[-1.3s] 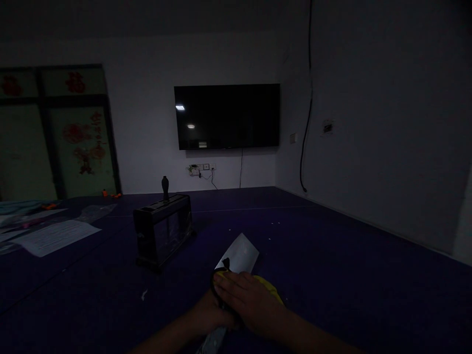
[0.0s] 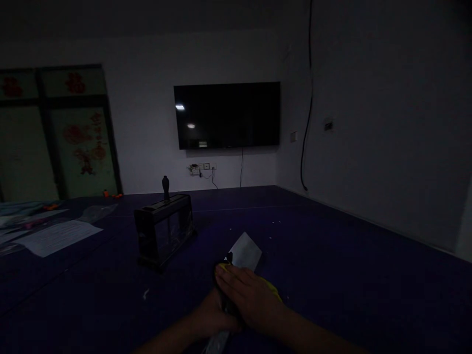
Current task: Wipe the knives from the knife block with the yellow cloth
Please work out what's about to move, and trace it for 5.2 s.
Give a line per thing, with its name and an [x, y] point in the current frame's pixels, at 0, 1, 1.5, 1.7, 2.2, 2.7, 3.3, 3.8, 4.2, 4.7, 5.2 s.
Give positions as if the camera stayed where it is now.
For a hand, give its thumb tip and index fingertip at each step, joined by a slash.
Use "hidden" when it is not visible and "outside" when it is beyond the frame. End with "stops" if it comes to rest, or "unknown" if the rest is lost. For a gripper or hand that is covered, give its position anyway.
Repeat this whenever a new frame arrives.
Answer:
steel cleaver: [237, 265] [226, 279] [231, 285] [226, 280] [223, 275] [231, 287] [230, 284] [224, 276] [226, 279] [232, 287] [223, 276]
yellow cloth with dark edging: hidden [243, 271] [243, 274] [243, 268] [245, 268] [245, 268] [247, 267] [247, 267] [247, 267] [249, 264] [254, 264]
left hand: [240, 336]/[244, 292] [236, 329]/[240, 297] [239, 338]/[244, 285] [236, 327]/[240, 297] [235, 319]/[239, 293] [237, 341]/[246, 312] [238, 338]/[243, 306] [233, 320]/[239, 294] [235, 328]/[241, 300] [239, 347]/[246, 314] [234, 324]/[239, 296]

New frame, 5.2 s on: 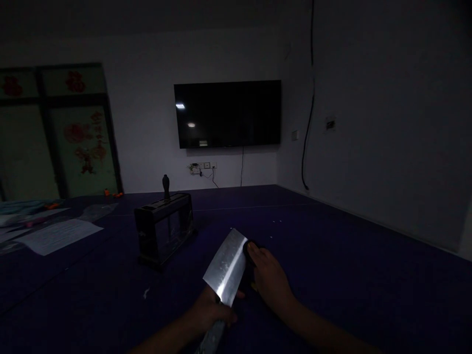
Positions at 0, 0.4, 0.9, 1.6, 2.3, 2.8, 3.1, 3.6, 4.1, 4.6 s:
steel cleaver: [223, 275] [229, 282] [233, 286] [215, 266] [222, 265] [231, 265] [232, 263] [235, 267] [237, 265] [230, 271]
yellow cloth with dark edging: [254, 264] [255, 263] [257, 260] [256, 268] [257, 285] [255, 295] [258, 301] [261, 304] [266, 299] [261, 292]
left hand: [234, 324]/[240, 296] [237, 337]/[244, 307] [236, 346]/[246, 313] [231, 301]/[233, 277] [224, 293]/[230, 290] [227, 288]/[230, 278] [228, 284]/[226, 268] [235, 291]/[226, 267] [232, 274]/[239, 284] [232, 278]/[231, 303]
right hand: [261, 270]/[245, 248] [262, 267]/[247, 244] [264, 266]/[249, 240] [262, 269]/[247, 246] [255, 267]/[241, 252] [250, 257]/[240, 264] [248, 261]/[241, 266] [248, 264]/[246, 266] [251, 264]/[247, 263] [252, 254]/[251, 252]

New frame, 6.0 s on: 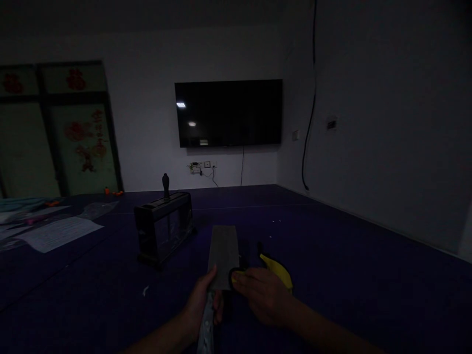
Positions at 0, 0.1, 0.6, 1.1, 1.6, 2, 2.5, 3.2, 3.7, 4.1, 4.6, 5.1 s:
steel cleaver: [222, 266] [222, 266] [223, 268] [224, 268] [222, 266] [225, 269] [225, 269] [228, 273] [227, 273] [230, 277] [229, 274] [232, 278]
left hand: [214, 264]/[217, 304] [215, 264]/[217, 305] [216, 265]/[219, 306] [208, 265]/[218, 308] [207, 264]/[217, 303] [210, 265]/[219, 307] [209, 265]/[218, 307] [213, 266]/[218, 311] stops
right hand: [251, 296]/[233, 286] [251, 296]/[233, 286] [252, 291]/[234, 282] [253, 288]/[234, 277] [250, 297]/[233, 287] [252, 285]/[235, 275] [252, 288]/[235, 278] [256, 273]/[239, 263] [254, 285]/[238, 275] [259, 269]/[242, 255] [257, 274]/[241, 264] [263, 267]/[245, 250]

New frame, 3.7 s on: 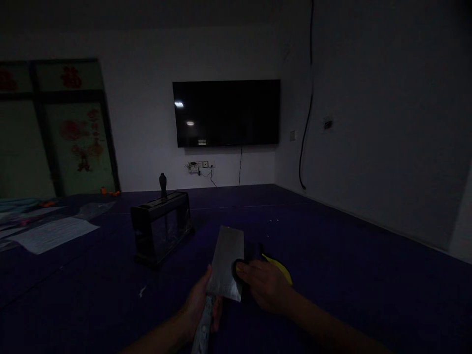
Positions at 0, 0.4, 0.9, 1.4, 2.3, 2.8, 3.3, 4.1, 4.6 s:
steel cleaver: [225, 272] [229, 276] [227, 273] [230, 277] [228, 276] [233, 279] [231, 277] [234, 282] [227, 275]
left hand: [210, 266]/[217, 310] [212, 266]/[215, 314] [211, 266]/[216, 311] [213, 268]/[215, 310] [213, 267]/[216, 312] [217, 268]/[218, 313] [214, 269]/[217, 311] [219, 269]/[219, 318] [213, 267]/[217, 307]
right hand: [252, 284]/[236, 273] [257, 268]/[240, 254] [255, 272]/[239, 262] [261, 266]/[243, 249] [258, 269]/[240, 253] [262, 261]/[248, 242] [259, 266]/[243, 250] [260, 260]/[247, 241] [247, 286]/[230, 271]

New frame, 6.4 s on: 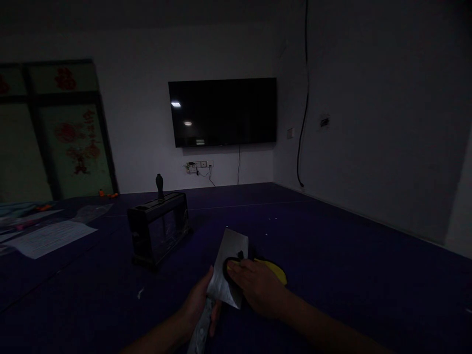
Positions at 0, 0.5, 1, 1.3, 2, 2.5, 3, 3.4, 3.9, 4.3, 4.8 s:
steel cleaver: [225, 277] [227, 269] [228, 281] [231, 284] [230, 285] [231, 274] [232, 270] [232, 274] [232, 280] [233, 271] [235, 291]
left hand: [211, 267]/[217, 312] [210, 266]/[216, 312] [212, 267]/[217, 313] [215, 266]/[217, 316] [214, 267]/[217, 314] [213, 266]/[219, 309] [208, 267]/[216, 314] [224, 271]/[235, 305] [220, 270]/[234, 307] [211, 267]/[220, 312] [218, 269]/[224, 318]
right hand: [240, 288]/[224, 274] [236, 311]/[217, 298] [249, 273]/[229, 259] [257, 267]/[238, 244] [252, 266]/[236, 251] [236, 305]/[218, 288] [234, 315]/[212, 299] [237, 301]/[217, 284] [239, 297]/[220, 279] [236, 312]/[214, 295] [256, 264]/[237, 247]

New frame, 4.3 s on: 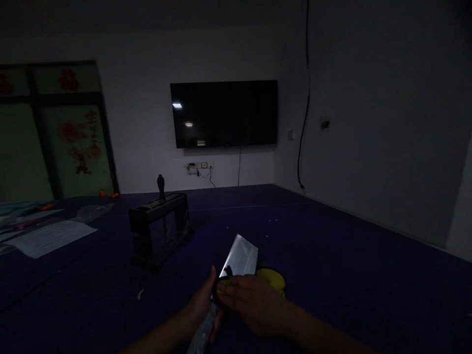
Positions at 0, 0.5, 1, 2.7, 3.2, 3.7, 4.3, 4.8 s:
steel cleaver: [234, 272] [235, 293] [233, 291] [228, 278] [224, 274] [217, 269] stops
yellow cloth with dark edging: [260, 284] [266, 276] [265, 275] [271, 277] [270, 273] [270, 276] [266, 281] [269, 278]
left hand: [212, 269]/[220, 314] [218, 270]/[225, 319] [216, 269]/[223, 319] [209, 268]/[217, 312] [207, 265]/[216, 307] [202, 264]/[212, 301] stops
right hand: [237, 313]/[215, 296] [257, 266]/[238, 248] [255, 270]/[237, 255] [260, 262]/[247, 247] [257, 267]/[241, 253] [245, 288]/[229, 275] [241, 304]/[224, 290] [247, 288]/[230, 276]

